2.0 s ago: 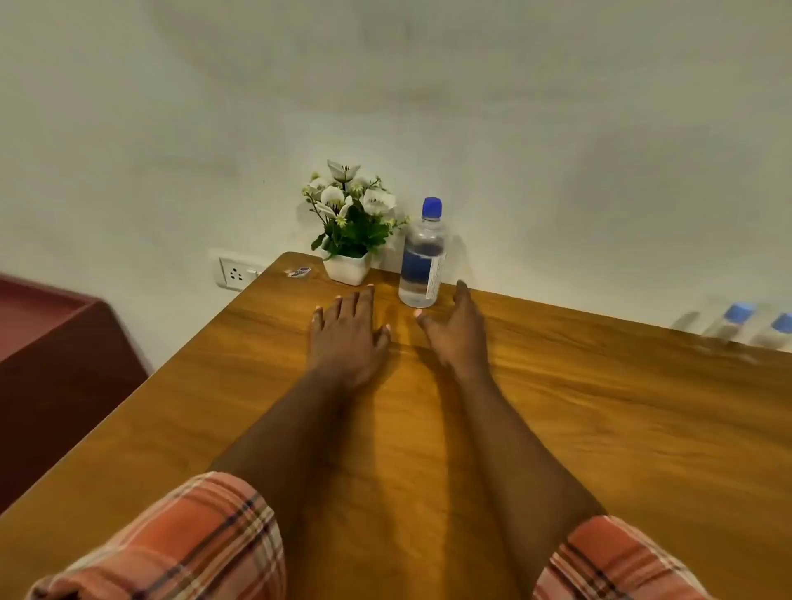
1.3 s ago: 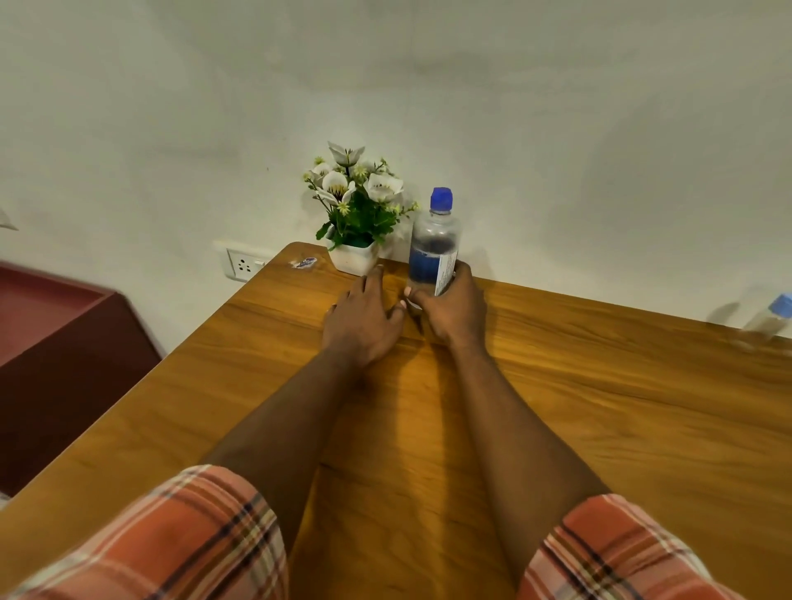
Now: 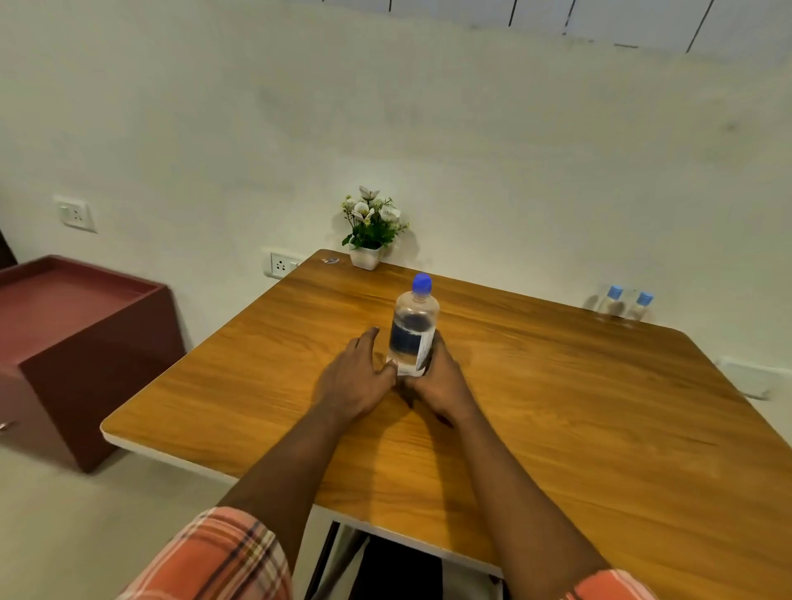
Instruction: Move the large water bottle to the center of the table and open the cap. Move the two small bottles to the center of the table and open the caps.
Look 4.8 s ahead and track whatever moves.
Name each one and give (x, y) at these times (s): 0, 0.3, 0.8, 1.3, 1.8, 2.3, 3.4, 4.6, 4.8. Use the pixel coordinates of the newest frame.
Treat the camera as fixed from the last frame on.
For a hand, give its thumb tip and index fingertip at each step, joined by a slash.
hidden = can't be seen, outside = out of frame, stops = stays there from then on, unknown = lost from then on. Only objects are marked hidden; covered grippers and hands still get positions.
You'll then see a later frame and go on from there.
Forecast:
dark blue bottle cap: (422, 283) (423, 283) (420, 286) (422, 287) (422, 284) (420, 287) (448, 356) stops
left hand: (398, 359)/(375, 320) (412, 357)/(381, 315) (424, 358)/(388, 323) (422, 356)/(389, 325) (423, 356)/(390, 326) (421, 355)/(389, 325) (420, 358)/(389, 325) (510, 396)/(500, 379) (549, 384)/(536, 362)
right hand: (387, 378)/(418, 329) (435, 310)/(451, 286) (402, 273)/(427, 271) (416, 286)/(412, 277) (393, 270)/(432, 277) (418, 293)/(411, 284) (442, 360)/(457, 333) (525, 404)/(545, 368) (568, 397)/(591, 368)

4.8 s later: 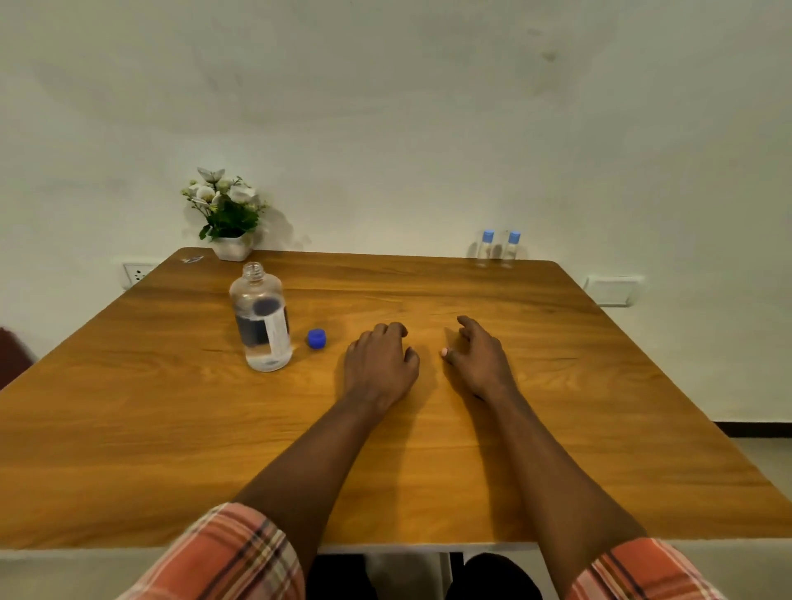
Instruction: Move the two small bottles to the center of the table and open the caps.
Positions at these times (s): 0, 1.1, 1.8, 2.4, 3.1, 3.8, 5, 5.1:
small clear bottle: (484, 252) (481, 251) (456, 294) (403, 349) (389, 352) (393, 358) stops
small light blue cap: (488, 236) (484, 236) (459, 274) (414, 323) (419, 342) (421, 350) (423, 360) (423, 358)
left hand: (414, 343)/(402, 324) (448, 267)/(436, 252) (427, 314)/(411, 295) (384, 376)/(373, 340) (379, 363)/(380, 331) (379, 366)/(382, 344) stops
right hand: (441, 351)/(461, 317) (472, 261)/(486, 254) (445, 305)/(454, 298) (383, 360)/(401, 354) (430, 329)/(421, 344) (421, 351)/(418, 337) (426, 347)/(423, 358) (424, 357)/(422, 347)

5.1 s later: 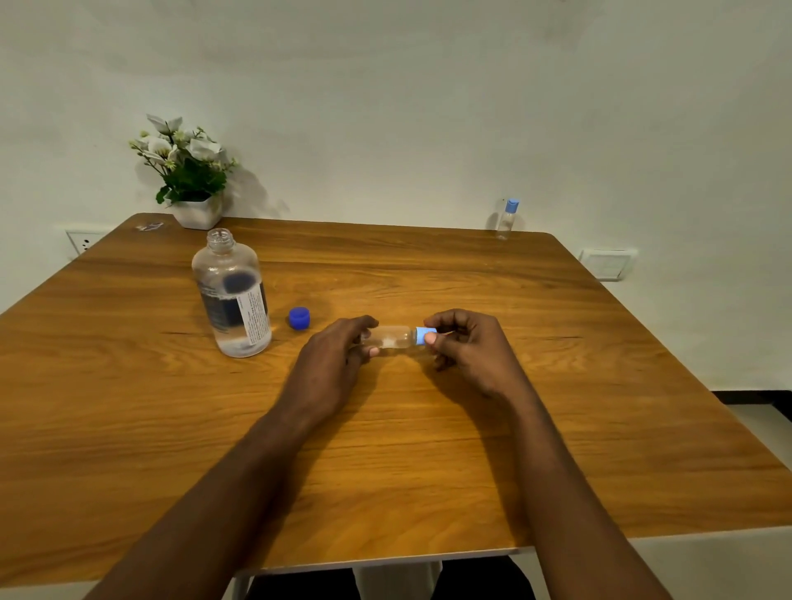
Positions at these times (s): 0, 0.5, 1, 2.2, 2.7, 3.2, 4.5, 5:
small clear bottle: (391, 338) (394, 331) (382, 332) stops
small light blue cap: (426, 336) (427, 325) (429, 320) (418, 316) stops
small clear bottle: (505, 224) (505, 224) (505, 224) (505, 224) (505, 224) (505, 224) (514, 226) (535, 281)
small light blue cap: (512, 205) (512, 205) (512, 205) (512, 205) (512, 205) (512, 205) (520, 209) (544, 258)
left hand: (370, 343)/(378, 315) (385, 352)/(378, 324) (389, 354)/(378, 326) (374, 360)/(354, 312) (397, 389)/(396, 372) (497, 354)/(494, 336) (473, 235)/(466, 222) (487, 303)/(481, 283)
right hand: (426, 335)/(424, 324) (424, 342)/(421, 310) (423, 334)/(432, 296) (413, 329)/(447, 279) (437, 355)/(460, 310) (510, 336)/(521, 308) (502, 235)/(514, 225) (513, 292)/(524, 286)

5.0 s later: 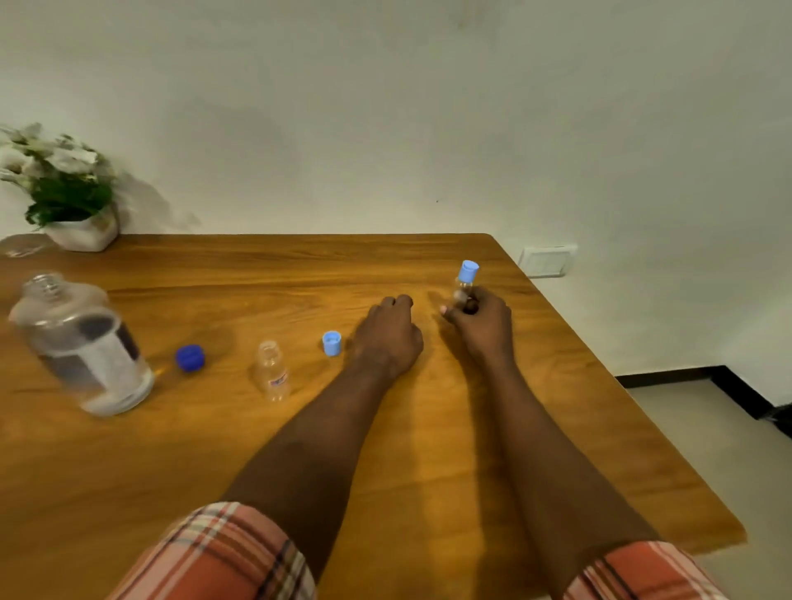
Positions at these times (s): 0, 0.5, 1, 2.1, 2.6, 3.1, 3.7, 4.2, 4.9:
small clear bottle: (462, 294) (392, 398) (372, 392) (363, 412) (359, 410) (356, 411) (368, 420) (363, 409) (365, 404)
small light blue cap: (468, 271) (408, 370) (395, 364) (404, 407) (401, 406) (401, 411) (414, 419) (426, 364) (432, 352)
left hand: (411, 321)/(407, 298) (357, 427)/(355, 382) (365, 415)/(363, 378) (347, 410)/(354, 374) (337, 407)/(348, 371) (337, 409)/(347, 371) (362, 425)/(361, 385) (372, 427)/(366, 386) (373, 423)/(363, 374)
right hand: (441, 306)/(453, 298) (364, 407)/(392, 390) (351, 412)/(370, 393) (428, 363)/(414, 397) (428, 371)/(417, 388) (409, 404)/(403, 384) (412, 434)/(413, 384) (417, 371)/(428, 345) (431, 361)/(457, 324)

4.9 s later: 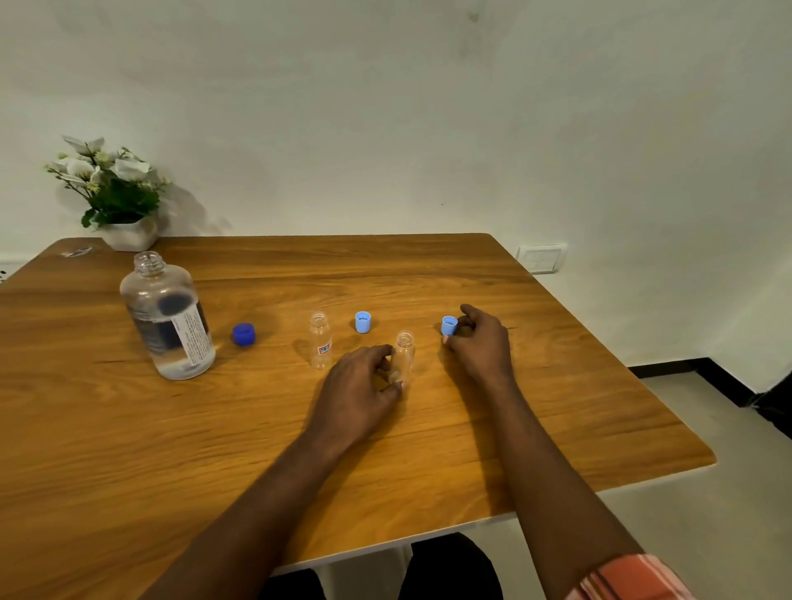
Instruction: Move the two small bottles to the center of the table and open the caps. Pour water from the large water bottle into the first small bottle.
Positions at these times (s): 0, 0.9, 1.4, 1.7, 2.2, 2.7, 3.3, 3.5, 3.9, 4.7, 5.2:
large clear water bottle: (168, 318) (168, 318) (168, 318) (168, 318) (168, 318) (168, 312) (151, 314) (156, 315) (163, 316) stops
small clear bottle: (402, 359) (399, 358) (278, 366) (235, 363) (245, 361) (233, 359) (229, 361) (221, 362) stops
left hand: (406, 379)/(395, 341) (364, 397)/(355, 356) (268, 397)/(258, 362) (185, 389)/(182, 358) (181, 368)/(127, 332) (207, 345)/(138, 302) (177, 346)/(119, 294) (172, 345)/(117, 295) (169, 349)/(125, 295) (163, 351)/(130, 296) (155, 350)/(125, 294)
right hand: (448, 335)/(468, 303) (384, 379)/(397, 356) (274, 387)/(277, 351) (232, 392)/(244, 360) (250, 380)/(247, 348) (220, 391)/(234, 362) (224, 392)/(223, 361) (218, 392)/(212, 368) (217, 393)/(214, 379) stops

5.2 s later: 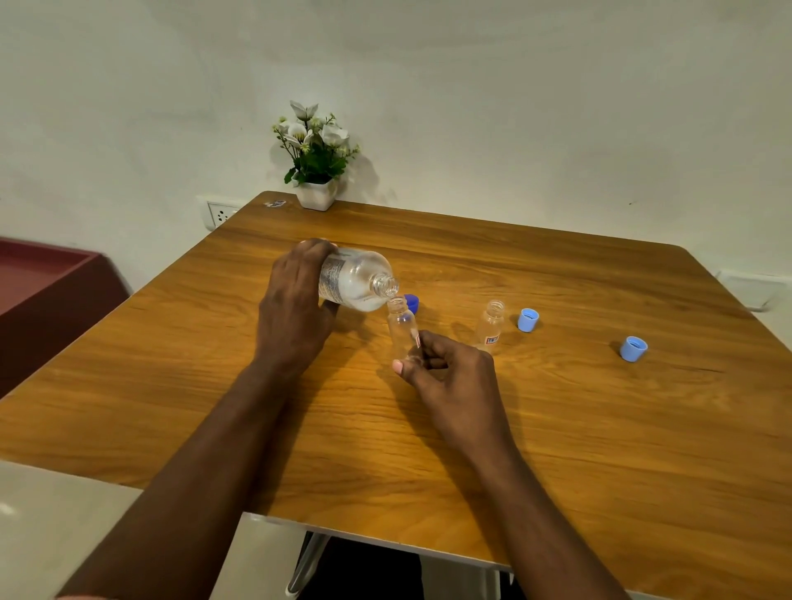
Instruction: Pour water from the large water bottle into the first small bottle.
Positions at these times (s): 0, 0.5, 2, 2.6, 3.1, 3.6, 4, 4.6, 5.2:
left hand: (339, 302)/(331, 247) (334, 294)/(328, 246) (328, 284)/(325, 242) (326, 282)/(323, 240) stops
right hand: (394, 359)/(395, 348) (393, 361)/(398, 347) (393, 361)/(399, 364) (393, 362)/(396, 358) (394, 362)/(392, 344) (393, 364)/(397, 329) (394, 364)/(396, 332) (393, 363)/(395, 329) (393, 365)/(391, 337)

